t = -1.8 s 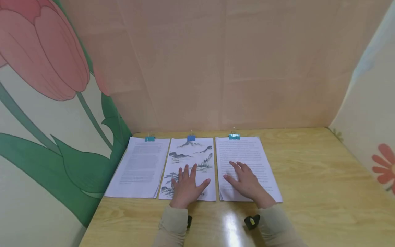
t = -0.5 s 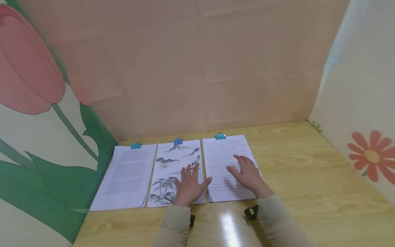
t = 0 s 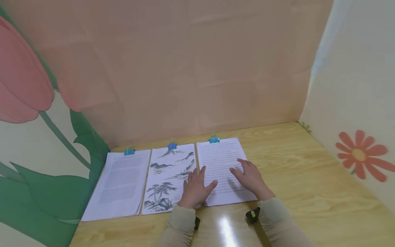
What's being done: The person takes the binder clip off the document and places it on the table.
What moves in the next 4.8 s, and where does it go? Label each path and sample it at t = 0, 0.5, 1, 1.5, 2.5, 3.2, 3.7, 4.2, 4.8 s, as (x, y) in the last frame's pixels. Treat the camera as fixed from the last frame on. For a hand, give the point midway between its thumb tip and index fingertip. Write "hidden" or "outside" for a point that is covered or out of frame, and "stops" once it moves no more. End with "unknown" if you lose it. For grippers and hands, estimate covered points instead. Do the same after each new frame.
printed text document: (225, 170) (225, 170) (225, 170) (229, 170) (236, 174) (241, 178) (243, 178) stops
teal binder clip: (214, 140) (214, 140) (214, 140) (216, 141) (222, 143) (225, 145) (227, 145) (230, 143) (231, 141)
left hand: (217, 174) (222, 176) (226, 177) (225, 177) (217, 167) (218, 158) (220, 157) stops
right hand: (243, 165) (246, 168) (250, 167) (263, 166) (273, 176) (278, 180) (281, 180) (283, 180) (282, 165)

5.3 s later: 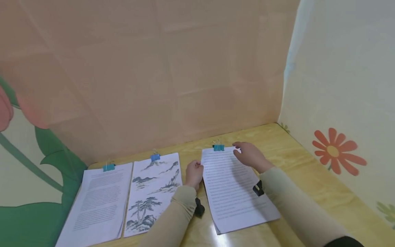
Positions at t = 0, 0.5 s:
right hand: (241, 149) (233, 140)

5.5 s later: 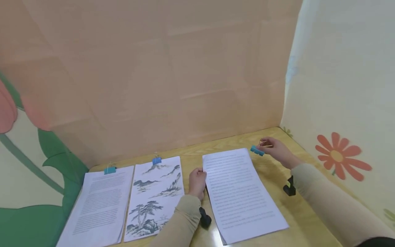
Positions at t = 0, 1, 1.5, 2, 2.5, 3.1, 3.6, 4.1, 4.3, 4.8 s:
printed text document: hidden (251, 188) (253, 186) (256, 186) (258, 185) (256, 188) stops

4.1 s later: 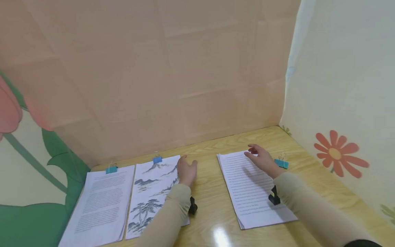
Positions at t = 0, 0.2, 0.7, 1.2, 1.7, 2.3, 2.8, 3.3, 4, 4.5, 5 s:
landscape painting document: (157, 195) (157, 195) (157, 195) (157, 195) (157, 195) (157, 195) (157, 195) (157, 195) (161, 195) (163, 194) (171, 195)
blue binder clip: (157, 159) (157, 159) (157, 159) (157, 159) (157, 159) (157, 159) (157, 159) (157, 159) (162, 159) (162, 159) (168, 160)
left hand: (197, 158) (191, 160) (186, 165) (180, 168) (165, 171) (157, 175) (158, 176) (159, 175) (157, 176) stops
right hand: (254, 149) (246, 153) (236, 159) (227, 164) (220, 168) (208, 174) (201, 174) (194, 175) (192, 181) (195, 177) (202, 176)

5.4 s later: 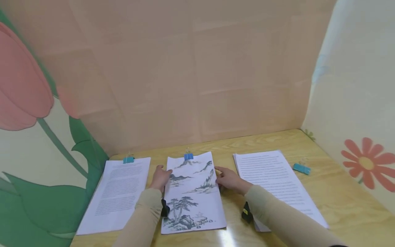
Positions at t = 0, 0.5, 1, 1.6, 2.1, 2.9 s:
landscape painting document: (192, 192) (199, 193) (201, 195) (203, 194) (207, 195) (212, 194)
blue binder clip: (188, 156) (195, 156) (196, 158) (196, 157) (200, 157) (202, 155)
left hand: (173, 168) (181, 169) (181, 167) (184, 166) (188, 168) (190, 164)
right hand: (223, 175) (230, 177) (231, 179) (233, 178) (237, 179) (234, 162)

